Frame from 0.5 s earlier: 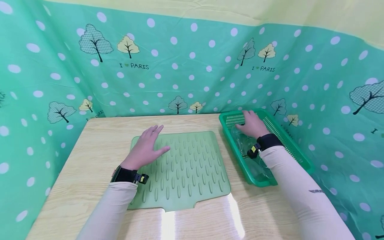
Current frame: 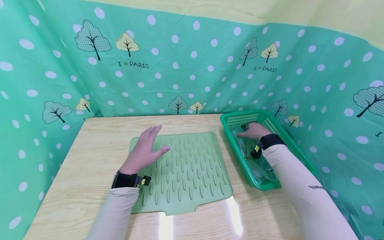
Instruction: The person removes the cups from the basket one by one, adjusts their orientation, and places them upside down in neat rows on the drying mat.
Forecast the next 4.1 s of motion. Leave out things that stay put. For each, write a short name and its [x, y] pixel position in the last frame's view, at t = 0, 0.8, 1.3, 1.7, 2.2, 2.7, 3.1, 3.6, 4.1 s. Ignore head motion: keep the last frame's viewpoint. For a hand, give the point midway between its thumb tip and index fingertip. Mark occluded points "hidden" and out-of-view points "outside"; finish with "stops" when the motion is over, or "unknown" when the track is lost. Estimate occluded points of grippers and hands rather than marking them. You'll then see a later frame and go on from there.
clear glass cup: [241, 135] [238, 136] [238, 136] [238, 135] [233, 119] [190, 138] [175, 147] [167, 146] [159, 144]
left hand: [162, 136] [151, 135] [153, 135] [154, 136] [153, 134] [157, 134] [165, 138] [169, 143] [163, 143]
right hand: [241, 133] [234, 133] [235, 134] [236, 134] [236, 119] [193, 139] [178, 149] [174, 150] [188, 147]

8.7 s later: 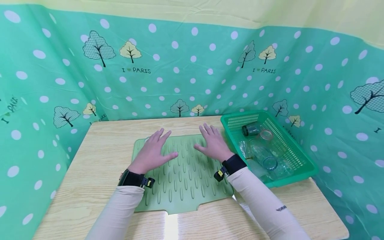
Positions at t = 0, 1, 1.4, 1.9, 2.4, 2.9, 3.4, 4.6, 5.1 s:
pink-tinted glass cup: [265, 137] [265, 137] [265, 137] [265, 137] [264, 135] [262, 134] [262, 133] [261, 120] [228, 121]
left hand: [171, 143] [177, 144] [178, 143] [174, 142] [165, 140] [166, 139] [164, 139] [167, 138] [169, 139]
right hand: [195, 136] [203, 135] [241, 127] [269, 134] [261, 137] [261, 136] [261, 136] [262, 119] [229, 120]

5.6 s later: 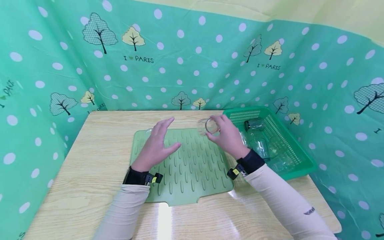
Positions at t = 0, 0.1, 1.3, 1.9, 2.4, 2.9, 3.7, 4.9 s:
pink-tinted glass cup: [208, 127] [203, 128] [184, 137] [183, 139] [178, 136] [176, 135] [176, 135] [178, 140]
left hand: [174, 131] [175, 131] [180, 138] [180, 141] [177, 137] [175, 136] [173, 136] [175, 141]
right hand: [207, 125] [202, 126] [180, 138] [181, 139] [199, 150] [201, 156] stops

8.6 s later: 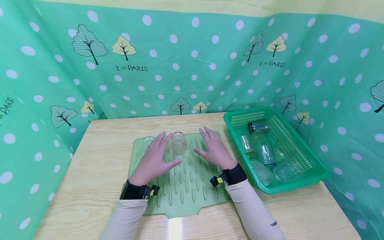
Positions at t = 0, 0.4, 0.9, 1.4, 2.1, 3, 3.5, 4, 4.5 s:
dark smoky glass cup: [257, 127] [257, 127] [257, 127] [257, 127] hidden [257, 127] [257, 128] [257, 130] [260, 134]
right hand: [195, 140] [195, 141] [192, 143] [189, 145] [216, 123] [261, 130] [260, 132] stops

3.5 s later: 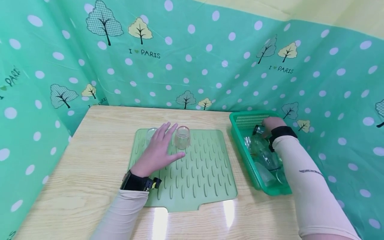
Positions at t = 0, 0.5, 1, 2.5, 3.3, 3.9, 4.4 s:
dark smoky glass cup: [262, 131] [262, 133] [264, 137] [251, 130] [226, 135] [214, 141] [213, 143]
left hand: [178, 139] [178, 139] [178, 139] [182, 142] [185, 140] [203, 141] [211, 141]
right hand: [265, 135] [265, 138] [264, 138] [253, 131] [228, 137] [217, 145] [217, 147]

